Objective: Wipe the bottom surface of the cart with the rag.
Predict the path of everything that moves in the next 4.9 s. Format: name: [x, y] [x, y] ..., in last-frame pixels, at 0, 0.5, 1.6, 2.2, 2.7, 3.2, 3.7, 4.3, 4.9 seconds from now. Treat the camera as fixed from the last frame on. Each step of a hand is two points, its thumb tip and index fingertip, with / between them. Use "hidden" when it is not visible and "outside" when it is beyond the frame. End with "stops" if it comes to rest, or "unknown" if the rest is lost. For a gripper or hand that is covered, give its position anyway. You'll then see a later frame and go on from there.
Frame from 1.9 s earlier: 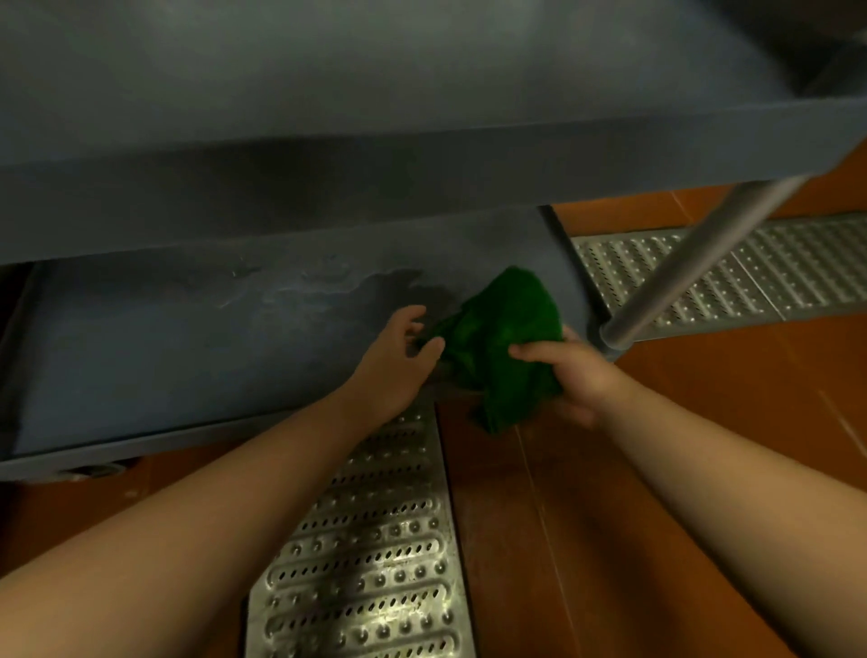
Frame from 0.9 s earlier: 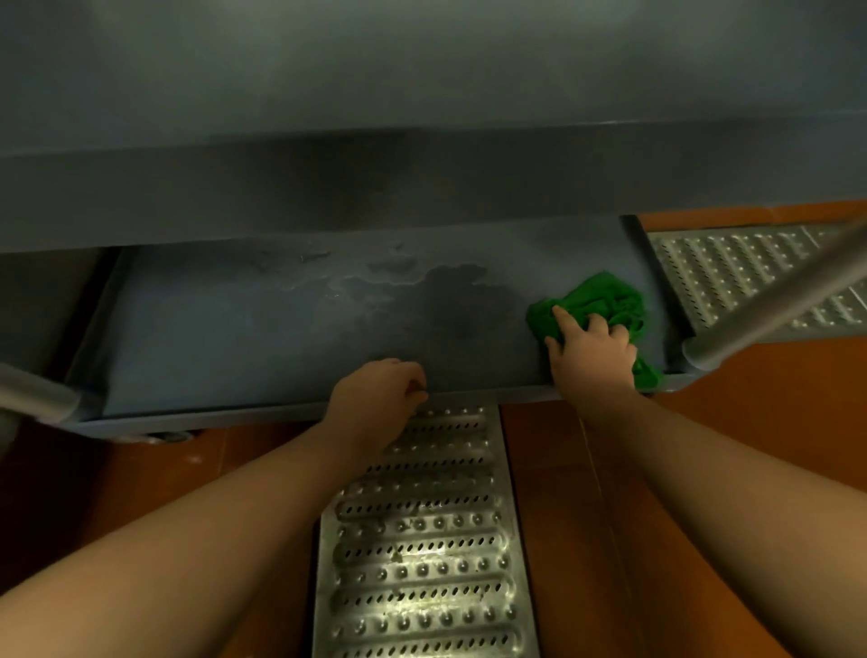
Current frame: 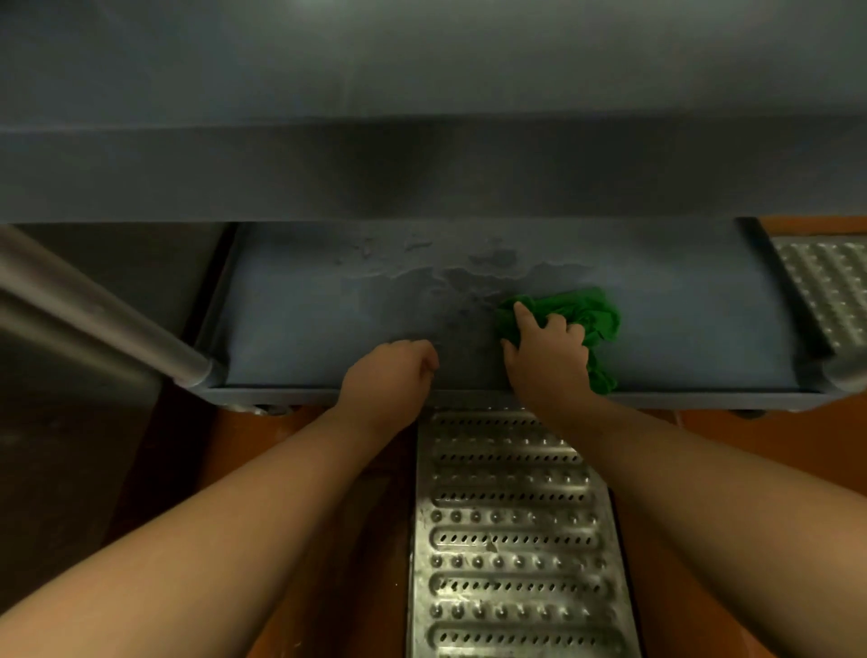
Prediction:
green rag: [569, 323] [444, 314] [344, 294] [420, 285] [504, 276] [582, 278] [680, 281] [730, 293] [714, 277]
left hand: [426, 363]/[435, 363] [320, 364]/[336, 351] [321, 368]/[334, 351] [418, 372]/[412, 373] [454, 369]/[459, 373] [511, 379]/[510, 380] [504, 381]/[505, 383] [494, 399]/[492, 401] [504, 387]/[507, 377]
right hand: [504, 341]/[524, 303] [381, 335]/[402, 294] [346, 321]/[334, 288] [442, 310]/[420, 278] [527, 305]/[513, 271] [607, 300]/[594, 267] [710, 304]/[701, 271] [756, 311]/[765, 285] [696, 289]/[713, 259]

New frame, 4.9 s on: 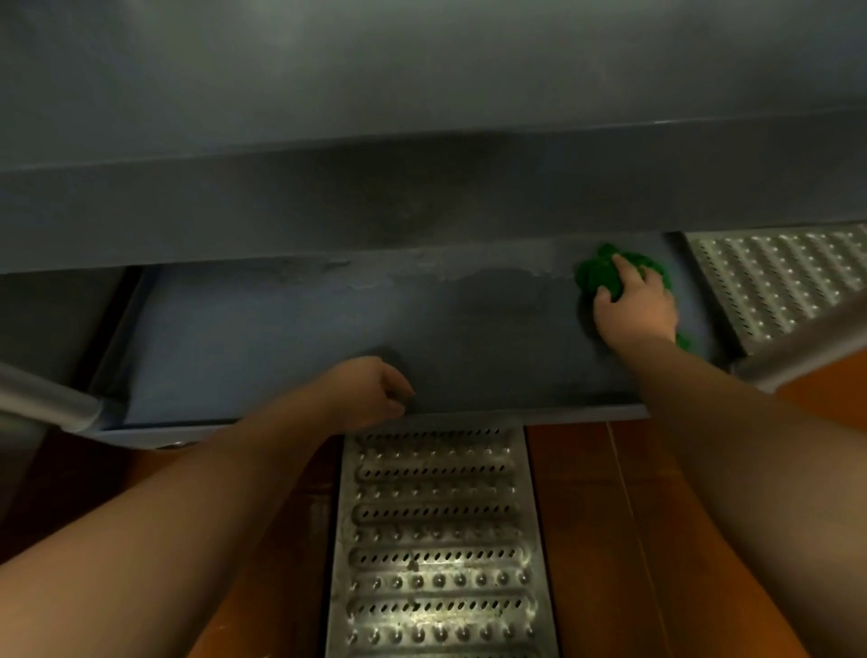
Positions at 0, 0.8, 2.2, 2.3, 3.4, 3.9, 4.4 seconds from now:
green rag: [620, 277] [528, 270] [297, 276] [279, 278] [467, 278] [591, 283] [564, 274]
left hand: [401, 401]/[411, 390] [372, 406]/[394, 390] [203, 382]/[205, 350] [201, 384]/[203, 353] [351, 366]/[347, 333] [410, 375]/[413, 336] [352, 390]/[362, 353]
right hand: [602, 289]/[620, 258] [494, 277]/[508, 251] [262, 296]/[275, 265] [241, 305]/[253, 271] [486, 301]/[480, 261] [606, 306]/[610, 269] [552, 293]/[568, 264]

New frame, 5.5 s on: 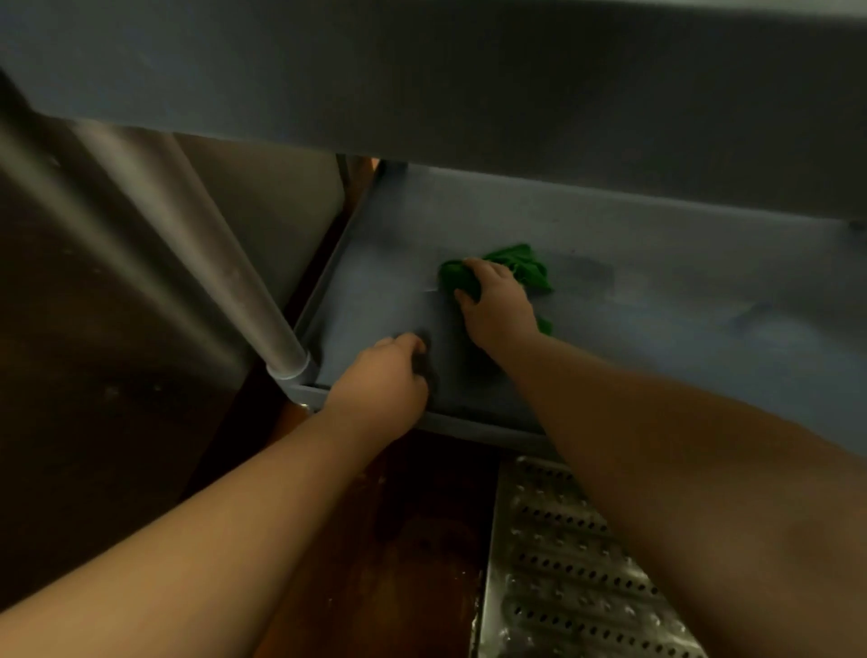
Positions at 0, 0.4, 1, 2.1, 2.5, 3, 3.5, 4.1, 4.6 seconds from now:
green rag: [496, 275] [424, 298] [664, 369] [778, 398] [775, 411] outside outside [607, 354] [575, 335]
left hand: [412, 373]/[421, 340] [434, 362]/[430, 343] [667, 316]/[681, 337] [771, 347]/[781, 336] [781, 364]/[767, 357] outside [646, 402]/[662, 395] [549, 368]/[555, 361] [521, 343]/[533, 346]
right hand: [458, 291]/[467, 261] [437, 298]/[430, 272] [695, 388]/[685, 304] [826, 377]/[746, 360] [830, 361]/[760, 359] outside/[843, 379] outside [592, 385]/[618, 335] [582, 351]/[590, 309]

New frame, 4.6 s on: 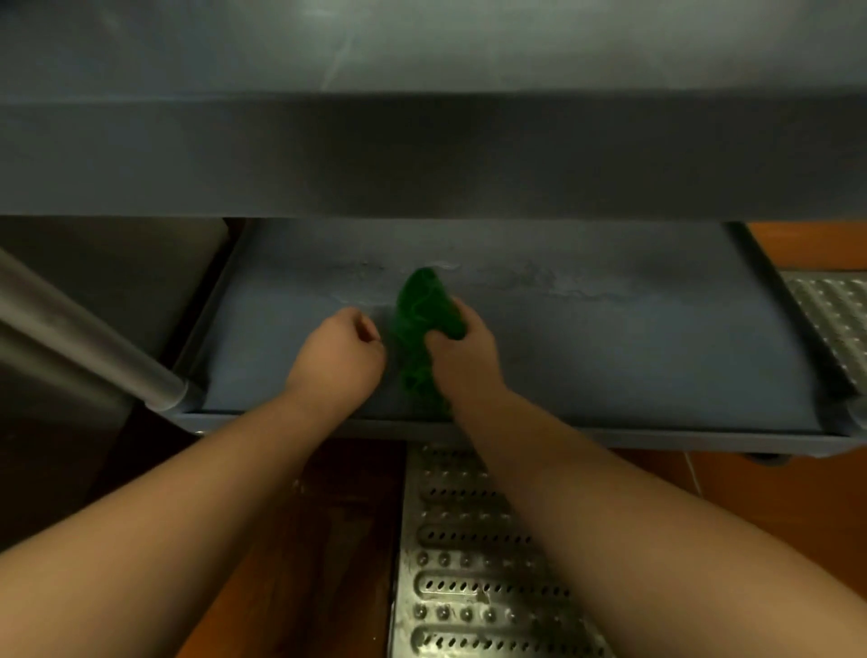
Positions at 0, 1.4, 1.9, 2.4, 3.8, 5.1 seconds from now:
green rag: [425, 326] [612, 271] [413, 280] [397, 294] [586, 247] [465, 287]
left hand: [369, 340]/[374, 341] [428, 350]/[436, 349] [355, 353]/[361, 347] [357, 362]/[365, 359] [413, 336]/[421, 331] [408, 354]/[419, 362]
right hand: [431, 338]/[436, 300] [616, 282]/[633, 256] [421, 300]/[428, 266] [402, 296]/[407, 274] [589, 261]/[598, 237] [475, 286]/[466, 271]

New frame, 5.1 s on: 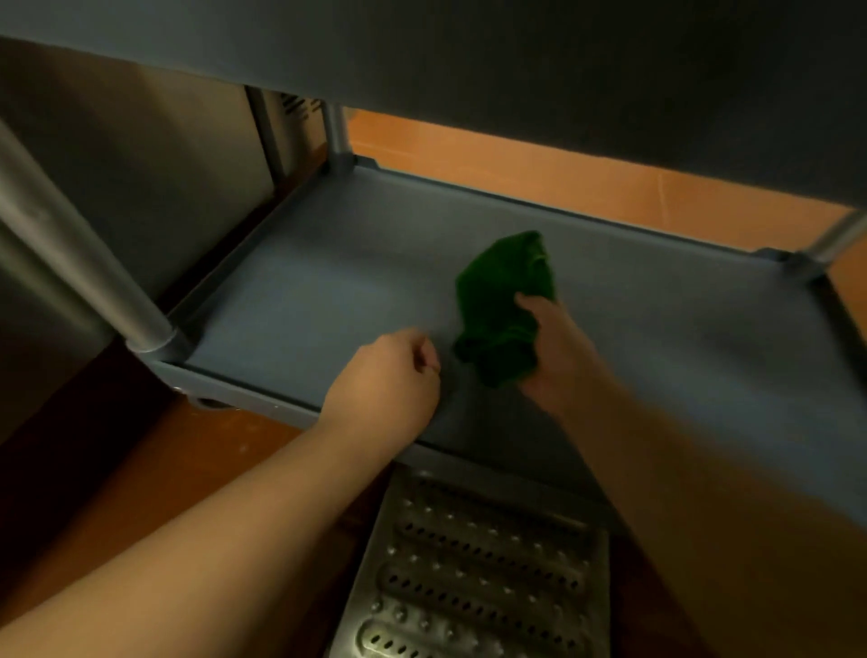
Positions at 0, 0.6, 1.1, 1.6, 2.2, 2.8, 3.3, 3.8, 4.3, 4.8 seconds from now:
green rag: [504, 304] [846, 401] [469, 357] [256, 305] [835, 435] [518, 378] [230, 300] [703, 360] [777, 366] [512, 277]
left hand: [420, 361]/[430, 372] [466, 365]/[482, 368] [346, 372]/[365, 367] [193, 349]/[195, 319] [612, 406]/[634, 398] [407, 352]/[418, 354] [204, 326]/[195, 284] [481, 361]/[491, 345] [497, 365]/[512, 351] [346, 352]/[362, 339]
right hand: [516, 305]/[509, 287] [845, 415]/outside [468, 390]/[488, 344] [259, 322]/[272, 282] [839, 455]/[858, 410] [518, 419]/[528, 368] [236, 311]/[241, 286] [716, 359]/[732, 330] [782, 382]/[812, 352] [521, 292]/[526, 259]

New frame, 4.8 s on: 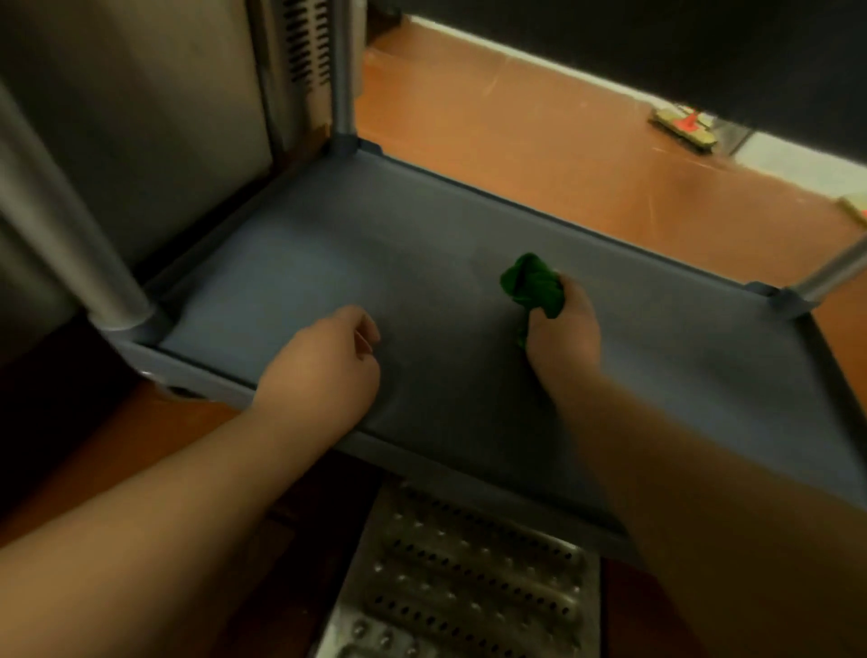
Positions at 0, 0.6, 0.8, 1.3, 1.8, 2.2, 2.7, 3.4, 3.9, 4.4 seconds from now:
green rag: [532, 288] [336, 274] [462, 297] [767, 348] [564, 237] [292, 237] [351, 298] [812, 422] [484, 312] [541, 390]
left hand: [358, 352]/[377, 339] [311, 359]/[327, 336] [400, 359]/[415, 338] [440, 323]/[451, 308] [366, 316]/[378, 292] [310, 339]/[323, 315] [345, 370]/[367, 350] [484, 358]/[497, 340] [380, 369]/[397, 353] [467, 346]/[480, 338]
right hand: [542, 305]/[548, 271] [351, 283]/[349, 245] [475, 296]/[479, 270] [754, 352]/[758, 347] [563, 250]/[577, 225] [316, 259]/[302, 218] [368, 312]/[357, 275] [834, 424]/[858, 391] [495, 343]/[494, 296] [564, 382]/[568, 333]

